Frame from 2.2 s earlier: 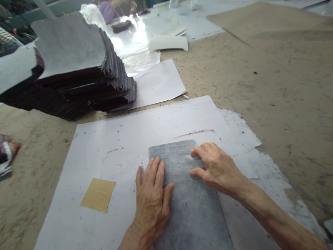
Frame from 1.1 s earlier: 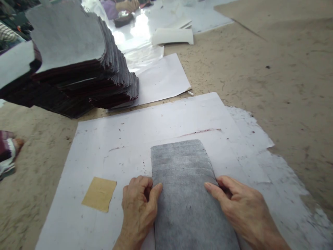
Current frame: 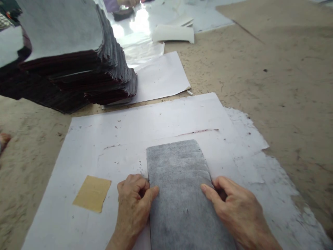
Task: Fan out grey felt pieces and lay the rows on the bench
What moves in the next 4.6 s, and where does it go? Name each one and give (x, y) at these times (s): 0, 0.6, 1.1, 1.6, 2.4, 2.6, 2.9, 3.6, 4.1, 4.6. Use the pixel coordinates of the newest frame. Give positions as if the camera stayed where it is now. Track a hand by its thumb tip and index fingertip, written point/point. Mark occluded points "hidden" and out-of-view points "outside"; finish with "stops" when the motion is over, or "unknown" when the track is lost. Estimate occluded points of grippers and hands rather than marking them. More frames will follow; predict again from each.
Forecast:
left hand: (155, 185)/(146, 200) (154, 186)/(145, 199) (153, 185)/(145, 199) (153, 185)/(143, 200) (153, 184)/(152, 161) (154, 182)/(155, 158) (155, 182)/(150, 173) (154, 189)/(148, 191) (153, 191)/(152, 196) (153, 191)/(146, 204)
right hand: (208, 183)/(218, 198) (213, 181)/(217, 198) (207, 183)/(214, 195) (211, 180)/(218, 199) (207, 174)/(201, 156) (206, 172)/(196, 154) (209, 176)/(209, 170) (208, 186)/(214, 193) (210, 189)/(216, 196) (207, 188)/(215, 200)

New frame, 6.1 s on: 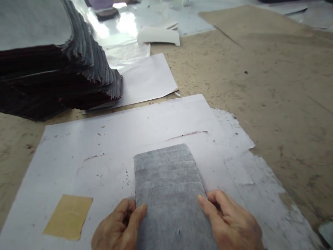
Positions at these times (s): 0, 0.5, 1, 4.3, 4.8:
right hand: (203, 195)/(208, 209) (201, 196)/(208, 208) (208, 185)/(210, 172) (195, 190)/(203, 198) (197, 187)/(205, 201)

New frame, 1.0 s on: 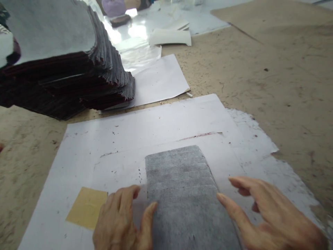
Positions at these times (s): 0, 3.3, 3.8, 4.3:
right hand: (226, 189)/(229, 175) (210, 193)/(218, 202) (213, 191)/(221, 205) (219, 185)/(225, 168)

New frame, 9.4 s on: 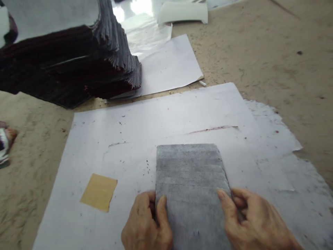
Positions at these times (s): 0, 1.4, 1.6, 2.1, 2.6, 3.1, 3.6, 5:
small stack of grey felt pieces: (193, 208) (195, 224) (195, 222) (195, 222) (196, 221) (192, 210) (192, 204) (200, 169)
left hand: (158, 196)/(154, 199) (164, 208)/(156, 207) (159, 205)/(153, 217) (161, 203)/(154, 219) (158, 202)/(147, 186) (163, 186)/(153, 176) (162, 186)/(155, 184) (163, 173)/(162, 161)
right hand: (223, 194)/(234, 193) (226, 211)/(232, 206) (223, 210)/(231, 208) (228, 207)/(232, 217) (226, 203)/(238, 197) (218, 195)/(227, 187) (220, 194)/(227, 196) (228, 173)/(229, 157)

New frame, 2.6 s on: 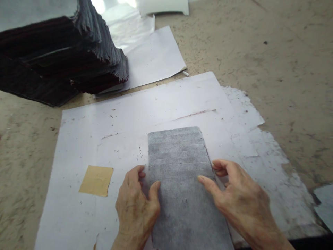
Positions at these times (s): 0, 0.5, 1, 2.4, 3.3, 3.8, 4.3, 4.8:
small stack of grey felt pieces: (183, 187) (180, 181) (180, 177) (185, 146) (185, 145) (185, 146) (186, 140) (188, 145)
left hand: (152, 180)/(142, 168) (156, 167)/(146, 160) (155, 167)/(149, 166) (154, 154)/(153, 143) (158, 143)/(153, 151) (157, 144)/(154, 151) (175, 144)/(165, 122) (178, 145)/(170, 124)
right hand: (205, 169)/(215, 164) (201, 166)/(208, 159) (202, 165)/(208, 165) (207, 146)/(206, 133) (209, 136)/(210, 142) (208, 134)/(211, 142) (201, 138)/(207, 118) (187, 144)/(192, 123)

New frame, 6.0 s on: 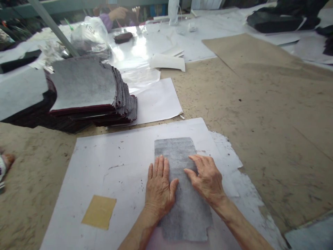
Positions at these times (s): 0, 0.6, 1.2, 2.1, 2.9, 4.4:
left hand: (174, 179)/(167, 160) (169, 173)/(162, 158) (158, 172)/(153, 180) (159, 173)/(156, 163) (158, 177)/(154, 186) (177, 178)/(171, 159)
right hand: (188, 166)/(191, 157) (187, 169)/(191, 165) (195, 172)/(203, 181) (196, 171)/(198, 162) (199, 178)/(204, 189) (195, 163)/(199, 156)

